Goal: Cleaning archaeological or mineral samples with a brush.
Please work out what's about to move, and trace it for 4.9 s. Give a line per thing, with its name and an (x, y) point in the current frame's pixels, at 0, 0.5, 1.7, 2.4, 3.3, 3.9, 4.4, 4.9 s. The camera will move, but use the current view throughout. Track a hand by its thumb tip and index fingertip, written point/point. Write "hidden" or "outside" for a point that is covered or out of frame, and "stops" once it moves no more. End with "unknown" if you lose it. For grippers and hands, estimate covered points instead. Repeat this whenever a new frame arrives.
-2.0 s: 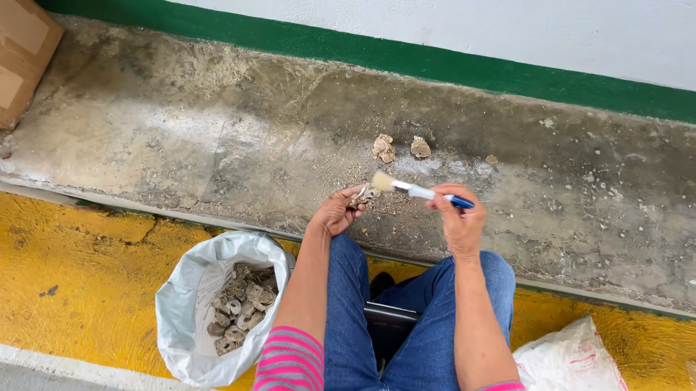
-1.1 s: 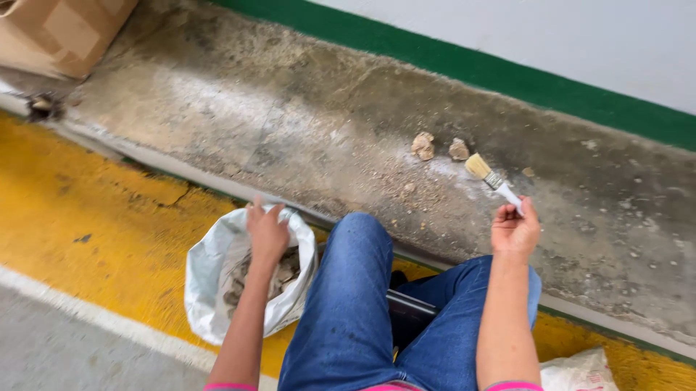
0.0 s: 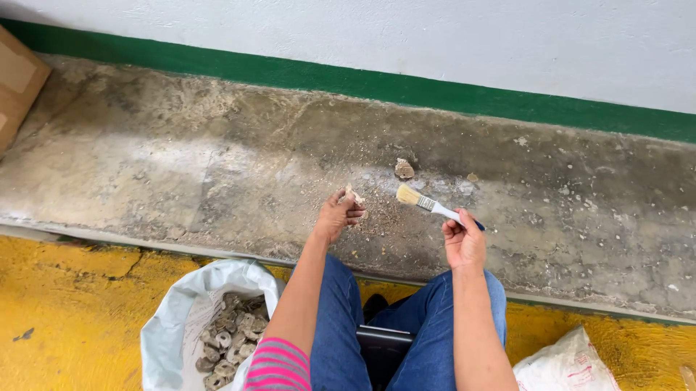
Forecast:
paintbrush with white and blue handle: (438, 209) (396, 211) (390, 216) (389, 215) (403, 213) (395, 217) (389, 215) (401, 212)
left hand: (352, 195)/(345, 190) (349, 205)/(361, 197) (341, 201)/(354, 197) (342, 203)/(354, 199) (341, 201)/(352, 196) (344, 204)/(353, 192) (342, 204)/(351, 197) (337, 203)/(347, 199)
right hand: (465, 213)/(461, 213) (406, 210)/(407, 208) (400, 221)/(401, 217) (398, 218)/(399, 214) (410, 215)/(410, 211) (402, 214)/(402, 212) (398, 217)/(398, 214) (408, 214)/(408, 211)

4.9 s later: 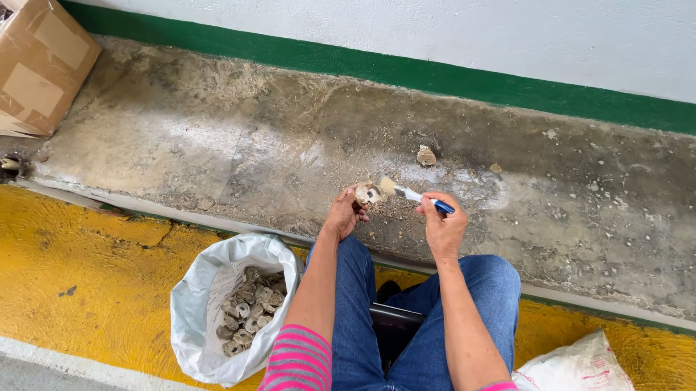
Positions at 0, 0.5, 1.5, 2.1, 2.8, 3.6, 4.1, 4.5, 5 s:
paintbrush with white and blue handle: (415, 197) (397, 205) (420, 197) (414, 198) (407, 202) (402, 202) (387, 209) (389, 208) (393, 204)
large beige shell-like sample with hole: (368, 194) (366, 199) (369, 195) (372, 194) (372, 196) (377, 189) (383, 189) (385, 192) (382, 194)
left hand: (352, 188)/(361, 186) (355, 192)/(367, 192) (353, 188)/(363, 184) (357, 187)/(368, 183) (361, 189)/(372, 182) (362, 186)/(372, 176) (369, 191)/(380, 181) (374, 193)/(384, 184) (373, 193)/(385, 186)
right hand: (423, 199)/(423, 196) (409, 206)/(410, 202) (428, 200)/(428, 195) (428, 200)/(427, 197) (417, 203)/(417, 199) (399, 206)/(402, 201) (375, 203)/(380, 199) (380, 203)/(382, 202) (384, 201)/(390, 199)

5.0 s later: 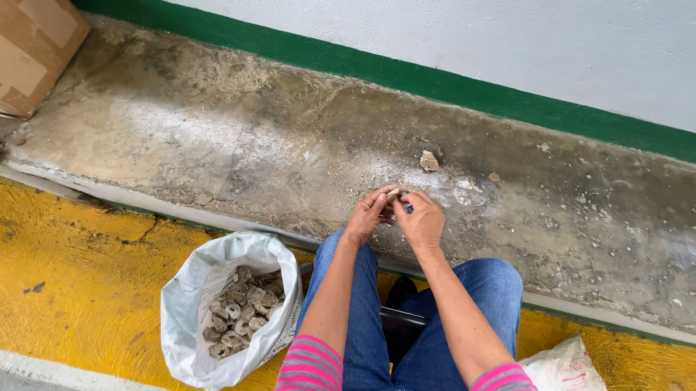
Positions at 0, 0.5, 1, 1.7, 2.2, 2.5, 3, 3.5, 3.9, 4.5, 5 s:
paintbrush with white and blue handle: (407, 205) (423, 198) (425, 195) (419, 200) (422, 200) (421, 198) (444, 197) (443, 197) (441, 195) (437, 196) (433, 201)
large beige shell-like sample with hole: (394, 195) (388, 196) (389, 196) (382, 194) (386, 195) (375, 190) (381, 192) (384, 188) (379, 197) (380, 201) (373, 203)
left hand: (385, 193)/(396, 187) (375, 189)/(387, 188) (376, 189)/(387, 189) (370, 187)/(382, 192) (371, 188)/(383, 189) (360, 185)/(375, 191) (375, 186)/(377, 186) (389, 205)/(383, 187) (387, 212)/(379, 187) (383, 217)/(378, 199) (381, 217)/(376, 195)
right hand: (399, 202)/(404, 200) (444, 192)/(437, 192) (441, 189)/(439, 188) (444, 196)/(436, 194) (437, 197)/(434, 195) (440, 196)/(435, 193) (462, 194)/(456, 193) (475, 195)/(465, 194) (468, 196)/(462, 193) (444, 195)/(441, 192) (457, 198)/(450, 197)

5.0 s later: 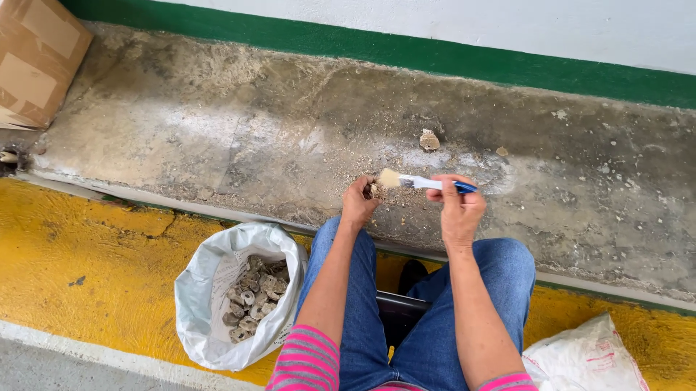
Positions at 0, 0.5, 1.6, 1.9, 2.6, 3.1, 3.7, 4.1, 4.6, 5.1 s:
paintbrush with white and blue handle: (426, 184) (422, 184) (410, 187) (404, 189) (424, 181) (434, 179) (489, 175) (488, 179) (479, 186) (488, 182)
large beige shell-like sample with hole: (372, 189) (376, 183) (363, 175) (361, 174) (375, 182) (374, 188) (257, 261) hidden hidden hidden
small brownish shell-like sample: (430, 139) (430, 139) (430, 139) (430, 139) (430, 139) (430, 139) (430, 139) (430, 139) (411, 150) (395, 159)
left hand: (382, 202)/(375, 180) (375, 192)/(373, 175) (362, 182)/(357, 170) (360, 182)/(355, 170) (378, 196)/(376, 168) (381, 202)/(378, 170) (258, 273)/(252, 252) (307, 203)/(309, 181) (414, 162)/(433, 146) (383, 154)/(387, 156)
right hand: (450, 178)/(444, 177) (444, 180)/(438, 178) (423, 185)/(420, 181) (414, 191)/(414, 187) (438, 178)/(434, 176) (452, 174)/(448, 171) (532, 182)/(517, 181) (528, 188)/(515, 187) (520, 192)/(504, 192) (526, 184)/(509, 184)

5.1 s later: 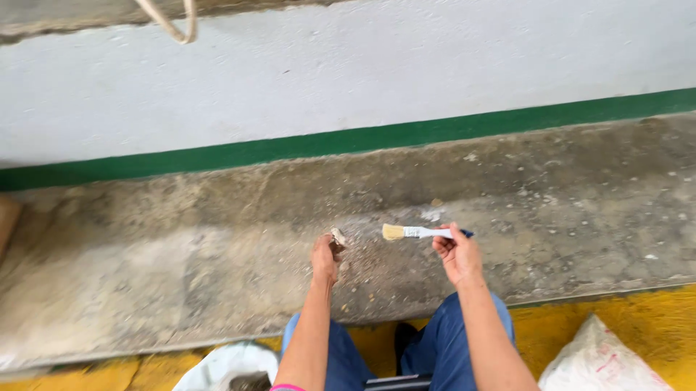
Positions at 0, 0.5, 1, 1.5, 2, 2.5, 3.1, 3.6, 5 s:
paintbrush with white and blue handle: (425, 232) (368, 250) (337, 267) (348, 260) (336, 268) (353, 258) (371, 251) (354, 262) (353, 265)
small brownish shell-like sample: (337, 239) (323, 275) (309, 276) (311, 274) (313, 271) (318, 271) (314, 276) (316, 269) (311, 279)
left hand: (328, 234)/(333, 233) (307, 252)/(327, 251) (302, 257)/(315, 250) (305, 256)/(317, 249) (307, 255)/(318, 249) (312, 255)/(322, 249) (314, 257)/(315, 252) (319, 261)/(319, 254) (315, 263)/(316, 258)
right hand: (456, 224)/(443, 228) (380, 247)/(375, 244) (350, 261)/(347, 258) (349, 261)/(348, 257) (344, 264)/(345, 258) (354, 256)/(354, 253) (385, 248)/(381, 245) (356, 265)/(356, 260) (362, 263)/(359, 258)

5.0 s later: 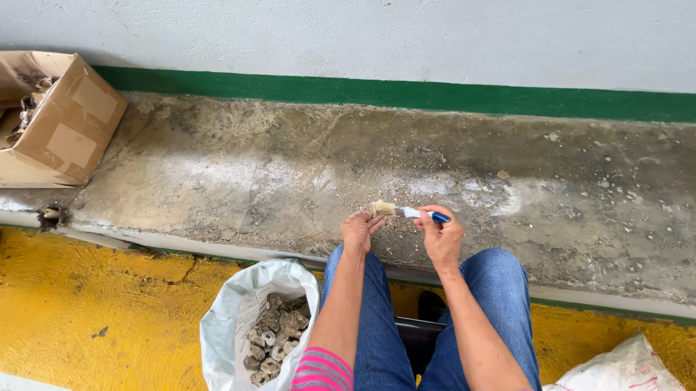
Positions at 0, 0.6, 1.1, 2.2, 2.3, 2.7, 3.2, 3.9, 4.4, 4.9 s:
paintbrush with white and blue handle: (411, 213) (404, 214) (426, 200) (433, 206) (419, 213) (412, 215) (428, 207) (432, 195) (423, 198) (397, 213)
small brownish shell-like sample: (370, 215) (365, 213) (374, 210) (380, 215) (380, 217) (382, 216) (386, 216) (380, 215) (377, 205) (371, 206)
left hand: (368, 213)/(370, 210) (372, 216)/(371, 207) (373, 215)/(365, 211) (393, 220)/(372, 202) (398, 225)/(377, 201) (393, 224)/(375, 196) (395, 226)/(381, 197) (390, 216)/(376, 198) (372, 203)/(375, 202) (365, 201)/(372, 203)
right hand: (421, 212)/(418, 208) (423, 212)/(419, 208) (446, 204)/(442, 199) (455, 202)/(452, 198) (439, 206)/(435, 203) (429, 209)/(426, 206) (432, 200)/(430, 199) (437, 194)/(436, 192) (439, 196)/(436, 192) (405, 215)/(403, 212)

